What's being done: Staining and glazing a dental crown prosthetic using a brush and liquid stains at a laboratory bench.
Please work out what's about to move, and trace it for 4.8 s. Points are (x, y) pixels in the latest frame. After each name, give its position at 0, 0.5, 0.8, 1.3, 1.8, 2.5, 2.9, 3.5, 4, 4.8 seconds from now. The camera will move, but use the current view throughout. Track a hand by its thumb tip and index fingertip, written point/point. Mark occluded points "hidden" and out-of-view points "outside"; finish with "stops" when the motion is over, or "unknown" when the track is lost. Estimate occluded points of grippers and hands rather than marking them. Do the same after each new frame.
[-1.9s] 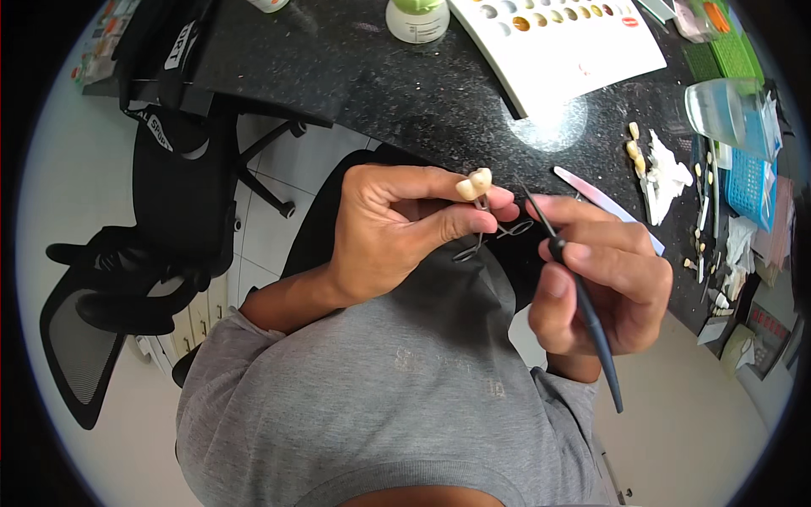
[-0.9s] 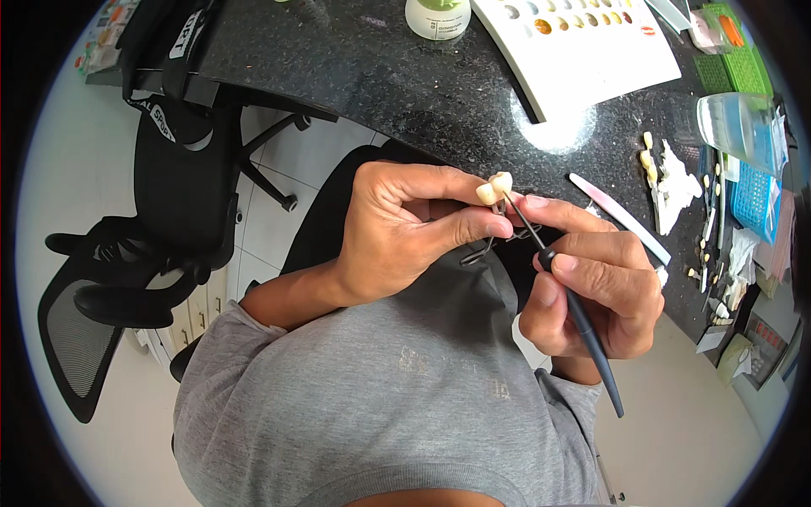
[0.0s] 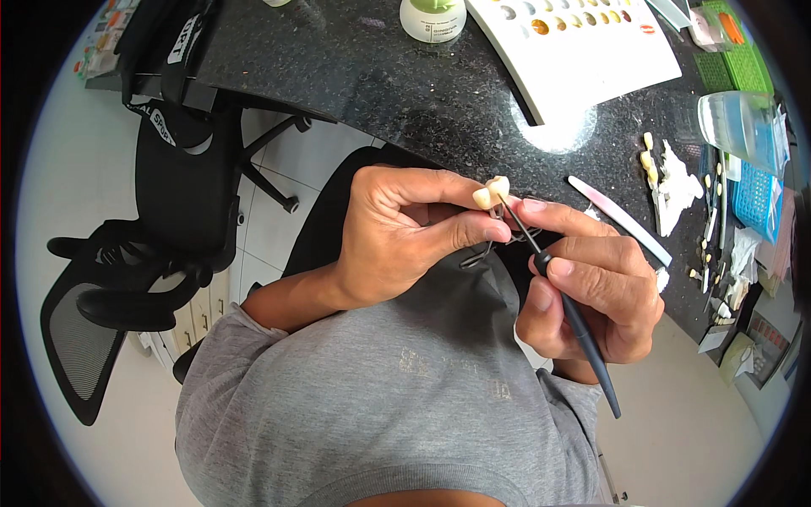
dental crown clamped in metal forceps: (495, 208) (492, 209) (493, 208) (493, 208) (492, 209) (491, 208) (489, 211) (484, 208) (431, 225) (427, 237)
dark-handled fine brush: (568, 304) (569, 305) (570, 301) (572, 300) (567, 304) (561, 306) (564, 306) (609, 325) (753, 136) (721, 108)
right hand: (534, 276)/(565, 258) (523, 269)/(563, 259) (517, 266)/(565, 256) (542, 269)/(569, 252) (537, 278)/(565, 256) (529, 273)/(558, 258) (534, 275)/(565, 256) (576, 284)/(613, 269) (713, 80)/(716, 82) (667, 54)/(681, 59)

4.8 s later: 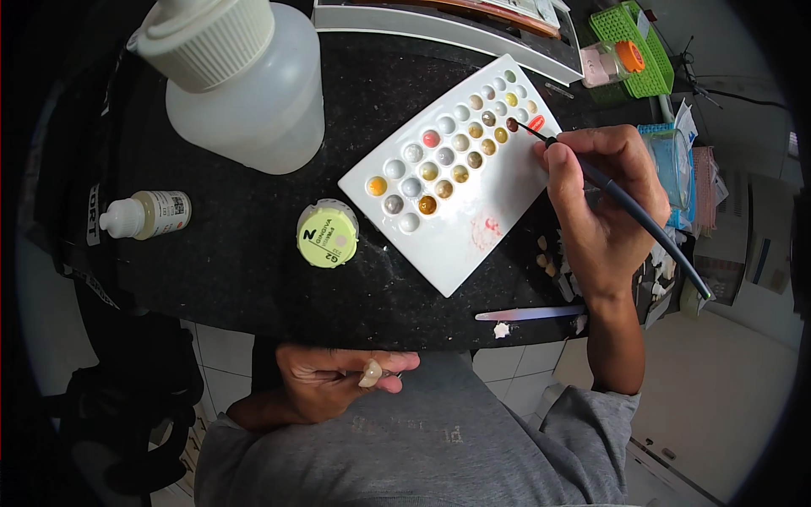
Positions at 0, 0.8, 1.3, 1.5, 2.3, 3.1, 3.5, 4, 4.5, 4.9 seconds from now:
dental crown clamped in metal forceps: (379, 374) (395, 329) (390, 332) stops
dark-handled fine brush: (615, 190) (478, 418) (466, 402) (465, 401) (465, 400) (460, 407) (463, 412) (464, 411) (462, 404) (463, 404)
left hand: (385, 374)/(395, 361) (400, 348)/(402, 324) (400, 352)/(400, 330) (401, 351)/(400, 330) (401, 356)/(398, 332) stops
right hand: (557, 148)/(571, 147) (451, 405)/(468, 399) (425, 380)/(447, 381) (427, 379)/(446, 378) (425, 381)/(446, 380) (433, 394)/(444, 381) (434, 397)/(447, 385) (439, 395)/(447, 384) (421, 382)/(442, 382) (426, 385)/(444, 380)

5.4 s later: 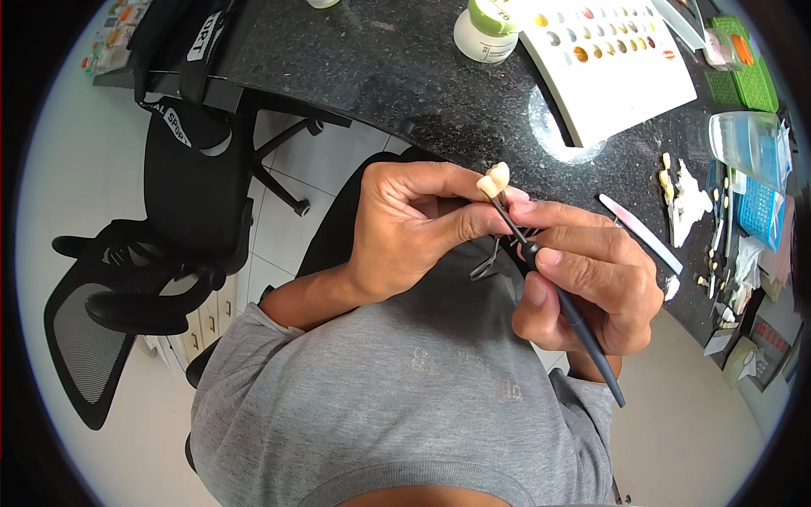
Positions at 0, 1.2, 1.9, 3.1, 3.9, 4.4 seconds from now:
dental crown clamped in metal forceps: (498, 195) (494, 194) (494, 196) (528, 257) (557, 289) (573, 294)
dark-handled fine brush: (560, 295) (558, 296) (561, 291) (700, 237) (596, 375) (598, 363)
bunch of tooth shade guide tabs: (668, 190) (668, 190) (668, 190) (682, 171) (571, 351) (586, 333)
left hand: (505, 220)/(503, 200) (504, 219)/(503, 195) (506, 219)/(507, 200) (533, 276)/(543, 253) (562, 300)/(571, 292) (579, 306)/(589, 299)
right hand: (526, 265)/(555, 249) (508, 260)/(548, 246) (520, 254)/(556, 241) (695, 206)/(703, 190) (579, 352)/(585, 346) (594, 338)/(601, 328)

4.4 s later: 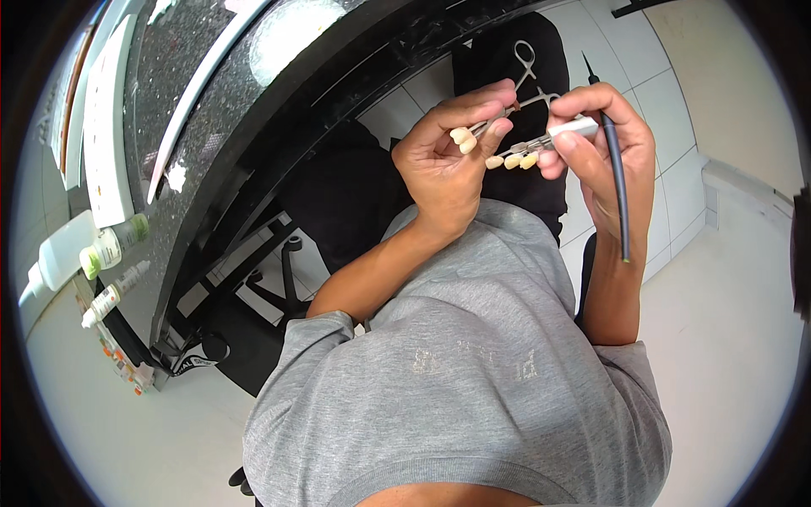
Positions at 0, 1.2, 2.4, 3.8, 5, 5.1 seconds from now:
dental crown clamped in metal forceps: (479, 129) (498, 125) hidden (319, 248) (228, 322) (224, 322)
dark-handled fine brush: (615, 155) (608, 125) (621, 114) outside hidden hidden
bunch of tooth shade guide tabs: (539, 147) (525, 132) (523, 119) (193, 35) (155, 67) (155, 67)
left hand: (511, 127)/(499, 107) (535, 123)/(521, 103) unknown
right hand: (562, 135)/(557, 112) (549, 111)/(553, 96) (552, 96)/(557, 81) outside (73, 127)/(87, 110) (78, 124)/(91, 113)

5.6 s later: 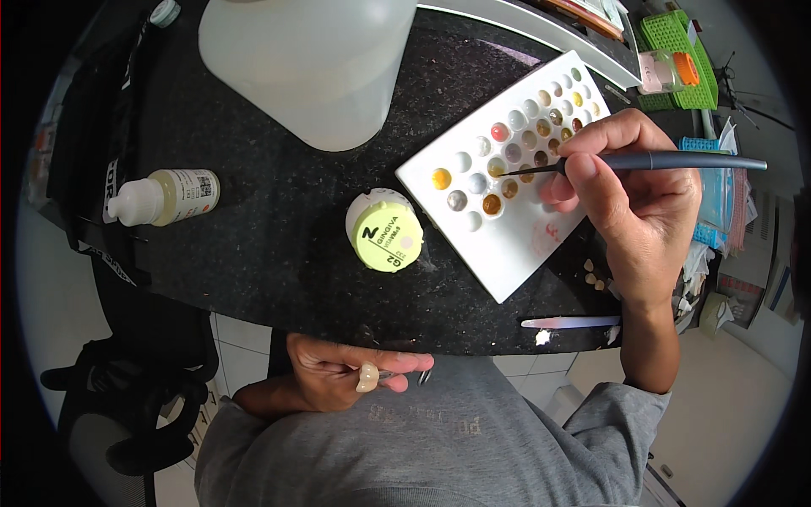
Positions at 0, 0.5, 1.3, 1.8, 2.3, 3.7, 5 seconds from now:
dental crown clamped in metal forceps: (380, 376) (380, 375) (381, 372) (415, 338) (420, 341) (419, 343) (404, 358)
dark-handled fine brush: (634, 161) (634, 158) (637, 155) (648, 402) (495, 417) (489, 415) (685, 232)
left hand: (381, 381)/(407, 358) (379, 376)/(403, 363) (381, 375)/(403, 360) (421, 358)/(431, 333) (423, 362)/(426, 335) (424, 364)/(427, 334) (413, 370)/(417, 349)
right hand: (577, 151)/(572, 153) (576, 151)/(570, 153) (583, 144)/(571, 154) (646, 416)/(649, 347) (450, 403)/(488, 396) (463, 405)/(487, 394) (649, 217)/(638, 193)

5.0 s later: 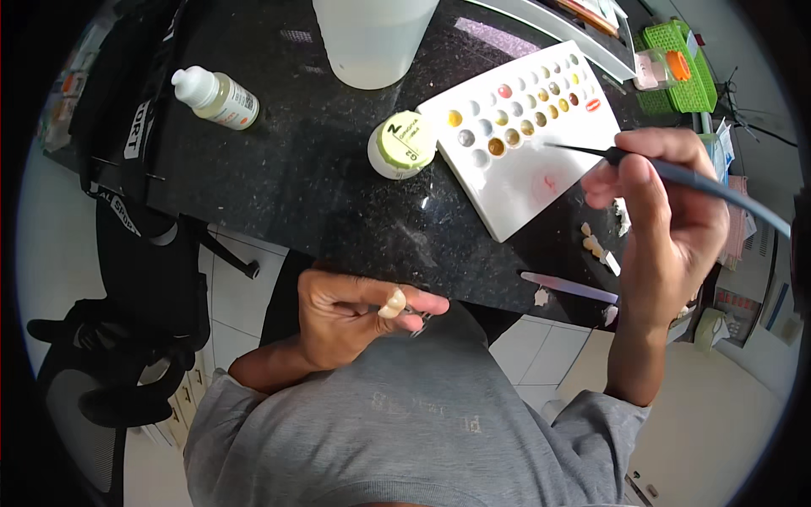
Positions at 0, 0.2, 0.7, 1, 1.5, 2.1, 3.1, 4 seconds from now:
dental crown clamped in metal forceps: (403, 309) (403, 310) (403, 313) (402, 317) (421, 286) (423, 286) (417, 292) (409, 299)
dark-handled fine brush: (672, 172) (636, 122) (629, 118) (628, 125) (556, 352) (497, 360) (492, 358) (681, 205)
left hand: (412, 322)/(417, 301) (408, 314)/(418, 306) (406, 315)/(417, 310) (407, 319)/(418, 313) (423, 305)/(435, 279) (424, 310)/(430, 280) (428, 310)/(424, 290) (422, 317)/(428, 293)
right hand: (637, 155)/(627, 143) (585, 110)/(578, 108) (571, 113)/(566, 113) (576, 114)/(570, 112) (532, 355)/(570, 311) (455, 338)/(489, 329) (464, 342)/(494, 327) (649, 188)/(638, 156)

